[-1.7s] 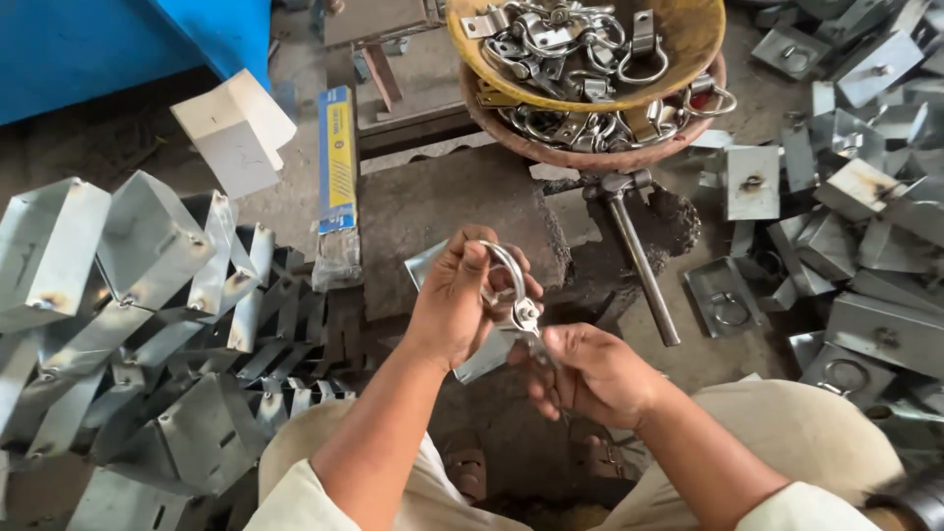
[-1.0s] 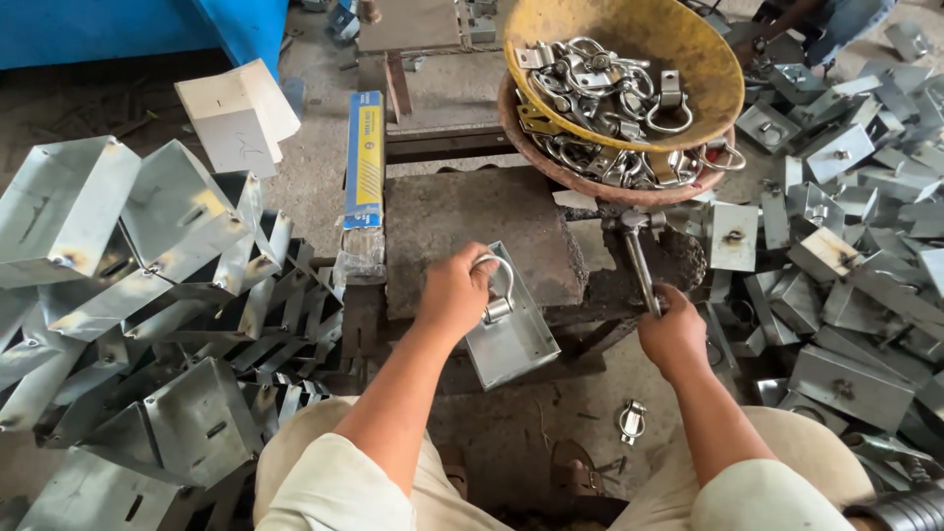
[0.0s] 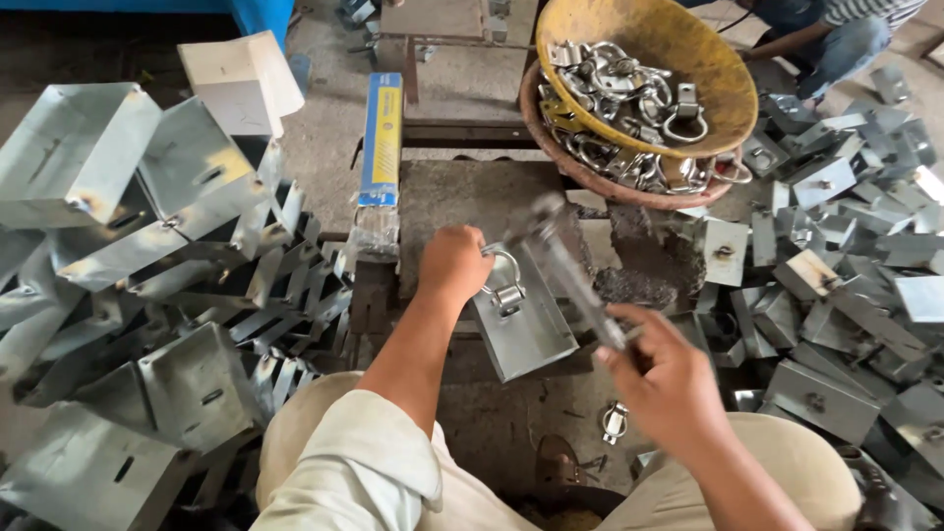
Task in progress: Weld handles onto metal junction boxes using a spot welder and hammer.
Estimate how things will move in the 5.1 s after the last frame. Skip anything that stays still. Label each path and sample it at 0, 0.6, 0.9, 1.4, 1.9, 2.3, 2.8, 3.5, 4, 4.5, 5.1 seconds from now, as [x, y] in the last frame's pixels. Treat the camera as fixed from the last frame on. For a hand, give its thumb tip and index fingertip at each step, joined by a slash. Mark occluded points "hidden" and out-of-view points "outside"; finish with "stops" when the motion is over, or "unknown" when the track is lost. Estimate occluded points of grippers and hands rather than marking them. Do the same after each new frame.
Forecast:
galvanized metal junction box: [524, 317] [495, 247] [496, 239] stops
steel ring handle with bracket: [503, 280] [492, 235] [495, 237] [488, 231] [479, 228] [489, 228] [490, 228] [487, 228] hidden hidden [485, 228]
metal ball-peen hammer: [575, 280] [658, 286] [651, 305] stops
welding electrode holder with cable: hidden hidden hidden hidden [738, 287] [620, 283] [598, 286] [594, 284] [592, 285] [588, 287] [608, 284]
left hand: [485, 257]/[475, 251] [493, 324]/[491, 299] [494, 242]/[490, 217] [486, 229]/[483, 219] [465, 224]/[467, 220] stops
right hand: [591, 354]/[605, 309] [665, 347]/[667, 309] [691, 351]/[706, 324] unknown

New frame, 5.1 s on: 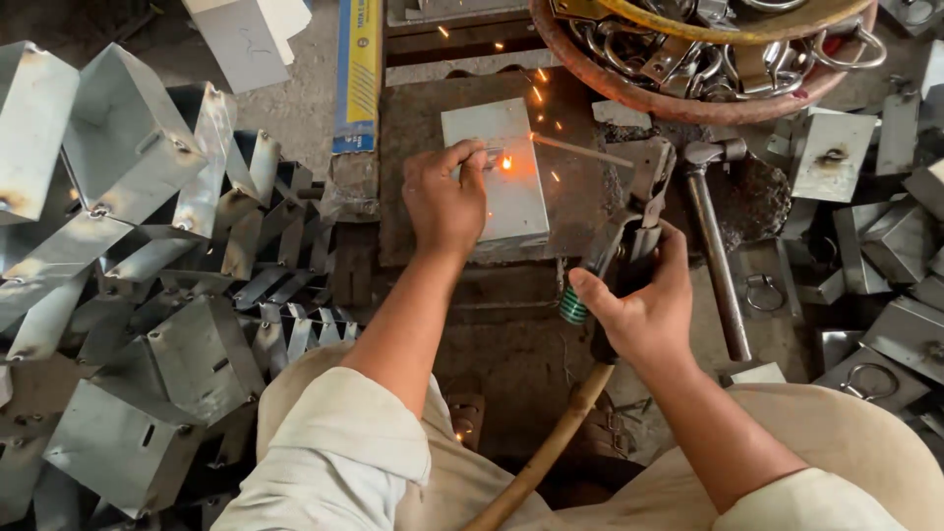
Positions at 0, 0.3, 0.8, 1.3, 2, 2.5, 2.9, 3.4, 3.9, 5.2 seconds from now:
galvanized metal junction box: [499, 174] [499, 174] [498, 192] [507, 198] [469, 219] [465, 208] [519, 207] [571, 224] [600, 230] [529, 207]
steel ring handle with bracket: [494, 159] [497, 166] [496, 177] [505, 169] [464, 205] [459, 197] [536, 224] [552, 265] [584, 288] hidden
welding electrode holder with cable: [631, 248] [640, 253] [694, 272] [752, 285] [596, 296] [599, 281] [940, 392] [921, 435] outside outside
left hand: [479, 156]/[477, 147] [480, 158]/[476, 150] [563, 252]/[462, 213] [440, 257]/[535, 259] [416, 278]/[400, 174] [426, 278]/[386, 167] [417, 224]/[480, 225] [470, 283]/[601, 310] [481, 306]/[599, 301] [490, 160]/[502, 174]
right hand: [574, 274]/[638, 227] [586, 269]/[642, 230] [675, 234]/[683, 223] [733, 221]/[735, 224] [554, 282]/[584, 260] [581, 255]/[601, 241] [933, 377]/[932, 361] outside/[934, 447] [530, 472]/[572, 337] [577, 245]/[632, 164]

